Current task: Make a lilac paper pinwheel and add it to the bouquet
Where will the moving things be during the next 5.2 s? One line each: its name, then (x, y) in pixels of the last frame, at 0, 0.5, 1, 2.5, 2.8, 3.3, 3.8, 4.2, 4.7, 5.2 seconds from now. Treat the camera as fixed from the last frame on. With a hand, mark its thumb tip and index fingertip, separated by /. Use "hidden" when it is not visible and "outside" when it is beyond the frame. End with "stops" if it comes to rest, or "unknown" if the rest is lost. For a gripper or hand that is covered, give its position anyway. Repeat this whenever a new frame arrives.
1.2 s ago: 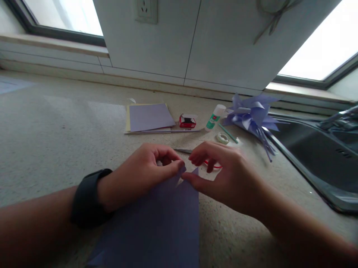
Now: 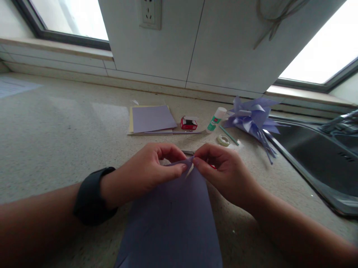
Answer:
lilac paper square with diagonal cuts: (169, 220) (170, 220) (174, 208) (177, 200) (176, 204) (175, 204) (173, 206) (174, 206) (174, 206) (174, 202)
thin lilac stick: (167, 133) (167, 133) (167, 133) (167, 133) (167, 133) (167, 133) (163, 134) (176, 137) (182, 142) (186, 140)
left hand: (191, 166)/(190, 167) (192, 163)/(189, 166) (187, 150)/(181, 155) (187, 160)/(184, 162) (186, 161)/(185, 164) (185, 162)/(184, 165) (185, 160)/(184, 165) stops
right hand: (192, 161)/(194, 167) (193, 163)/(195, 167) (194, 158)/(197, 163) (204, 142)/(201, 145) (206, 132)/(202, 131) (190, 128)/(189, 129) (185, 128)/(185, 130) (191, 125)/(191, 126) (194, 142)/(194, 143) (192, 153)/(193, 150)

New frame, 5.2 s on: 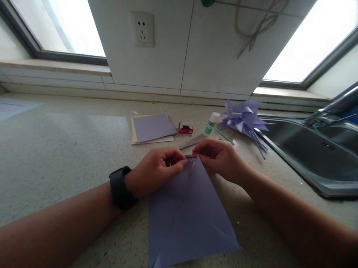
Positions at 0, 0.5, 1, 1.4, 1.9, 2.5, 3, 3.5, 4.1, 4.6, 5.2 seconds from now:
lilac paper square with diagonal cuts: (183, 203) (183, 201) (183, 202) (183, 201) (184, 204) (188, 193) (193, 163) (187, 158) (191, 161) (190, 163) (191, 174)
small metal thumbtack: (192, 150) (192, 154) (191, 159) (190, 160) hidden hidden hidden hidden hidden hidden hidden
left hand: (189, 162)/(188, 166) (189, 164)/(188, 167) (190, 163)/(188, 167) (189, 163)/(187, 167) (190, 163)/(186, 166) (184, 155)/(182, 153) (176, 149)/(171, 154) (172, 146)/(166, 143) (176, 150)/(169, 147) (176, 152)/(170, 146) (177, 162)/(181, 161)
right hand: (194, 157)/(194, 154) (193, 164)/(189, 157) (191, 167)/(194, 160) (193, 165)/(193, 162) (192, 172)/(192, 154) (196, 157)/(196, 145) (216, 135)/(218, 131) (212, 137)/(215, 134) (212, 138)/(215, 134) (211, 142)/(211, 137) (205, 148)/(204, 145)

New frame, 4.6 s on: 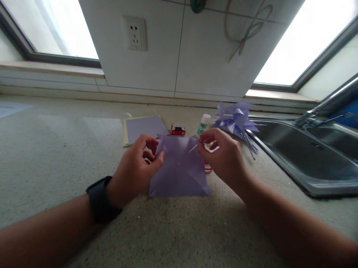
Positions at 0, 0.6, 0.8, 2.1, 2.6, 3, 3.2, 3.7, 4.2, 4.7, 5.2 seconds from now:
lilac paper square with diagonal cuts: (179, 164) (180, 175) (181, 176) (179, 168) (182, 165) (182, 165) (182, 163) (180, 170) (180, 172) (180, 174) (177, 176)
small metal thumbtack: hidden hidden hidden hidden hidden hidden hidden (186, 152) (181, 159) (179, 162) (176, 162)
left hand: (165, 153)/(159, 147) (166, 163)/(170, 162) (168, 164)/(167, 159) (172, 172)/(175, 155) (164, 159)/(157, 143) (164, 157)/(159, 153) (161, 153)/(159, 152) (173, 166)/(176, 161) (173, 170)/(177, 166) (174, 168)/(176, 162) (175, 166)/(177, 162)
right hand: (201, 143)/(201, 138) (194, 148)/(192, 146) (195, 148)/(194, 145) (193, 151)/(193, 147) (198, 143)/(203, 139) (197, 143)/(202, 139) (199, 142)/(204, 138) (190, 156)/(191, 153) (185, 164)/(185, 161) (185, 168)/(183, 165) (183, 172)/(180, 166)

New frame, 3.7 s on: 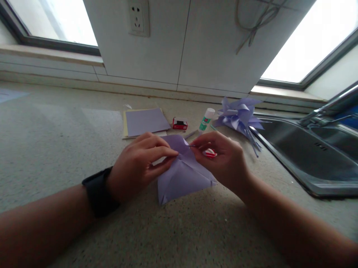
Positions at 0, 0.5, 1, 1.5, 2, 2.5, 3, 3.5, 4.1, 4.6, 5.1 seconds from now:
lilac paper square with diagonal cuts: (182, 164) (182, 166) (181, 169) (179, 171) (181, 172) (193, 172) (198, 173) (189, 169) (189, 169) (189, 169) (194, 164)
small metal thumbtack: (189, 146) (183, 153) (181, 156) (178, 156) (180, 156) hidden hidden hidden hidden hidden hidden
left hand: (174, 160)/(178, 155) (175, 164)/(179, 160) (176, 161)/(178, 156) (177, 160)/(179, 156) (176, 162)/(176, 160) (165, 168)/(183, 166) (192, 193)/(195, 198) (183, 168)/(183, 161) (180, 163)/(181, 161) (180, 161)/(176, 157) (169, 167)/(175, 169)
right hand: (192, 151)/(194, 147) (187, 158)/(187, 155) (188, 162)/(186, 159) (185, 166)/(182, 160) (185, 160)/(184, 157) (190, 150)/(191, 146) (193, 151)/(193, 147) (189, 154)/(190, 151) (189, 154)/(189, 151) (189, 153)/(190, 150) (199, 143)/(201, 140)

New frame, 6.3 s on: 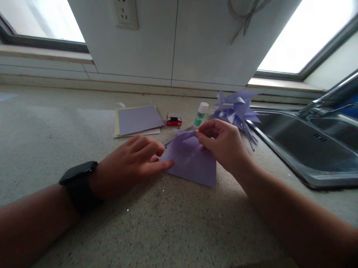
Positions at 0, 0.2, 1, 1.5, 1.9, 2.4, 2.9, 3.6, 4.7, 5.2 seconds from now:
lilac paper square with diagonal cuts: (192, 156) (192, 156) (187, 161) (186, 164) (184, 167) (176, 164) (175, 163) (174, 166) stops
left hand: (157, 161)/(174, 163) (157, 160)/(175, 162) (164, 170)/(170, 170) (167, 165)/(174, 167) (172, 164)/(168, 163) (169, 159)/(158, 161) (169, 158)/(158, 159) (169, 149)/(166, 153) (168, 152)/(163, 155) (165, 159)/(172, 151)
right hand: (194, 135)/(198, 132) (193, 135)/(198, 132) (186, 141)/(191, 137) (184, 146)/(186, 143) (183, 148)/(184, 146) (178, 156)/(177, 156) (178, 160)/(174, 158) (180, 158)/(175, 159) (182, 159)/(177, 161) (182, 157)/(178, 156)

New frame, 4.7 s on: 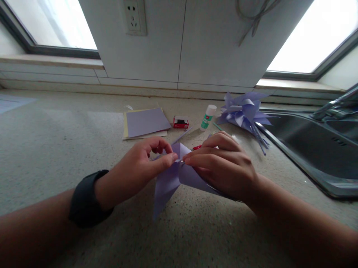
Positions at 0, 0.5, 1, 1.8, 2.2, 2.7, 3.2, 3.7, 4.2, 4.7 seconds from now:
lilac paper square with diagonal cuts: (183, 171) (185, 171) (183, 178) (190, 165) (192, 168) (196, 165) (191, 161) (190, 164) (193, 172) (196, 174)
small metal thumbtack: (182, 162) (182, 161) (177, 158) (166, 154) (172, 162) (174, 166) (169, 155) (171, 157) (175, 164) (176, 166)
left hand: (177, 156)/(172, 158) (174, 163)/(181, 155) (171, 171)/(178, 170) (169, 161)/(161, 158) (174, 169)/(166, 165) (172, 168)/(167, 170) (168, 159)/(165, 160) (171, 161)/(168, 162) (174, 165)/(170, 168) (176, 168)/(172, 170)
right hand: (192, 164)/(187, 166) (191, 161)/(188, 160) (189, 169)/(185, 170) (227, 187)/(217, 173) (219, 168)/(219, 174) (226, 156)/(226, 157) (222, 157)/(217, 152) (217, 176)/(201, 167) (207, 188)/(194, 166) (208, 173)/(211, 178)

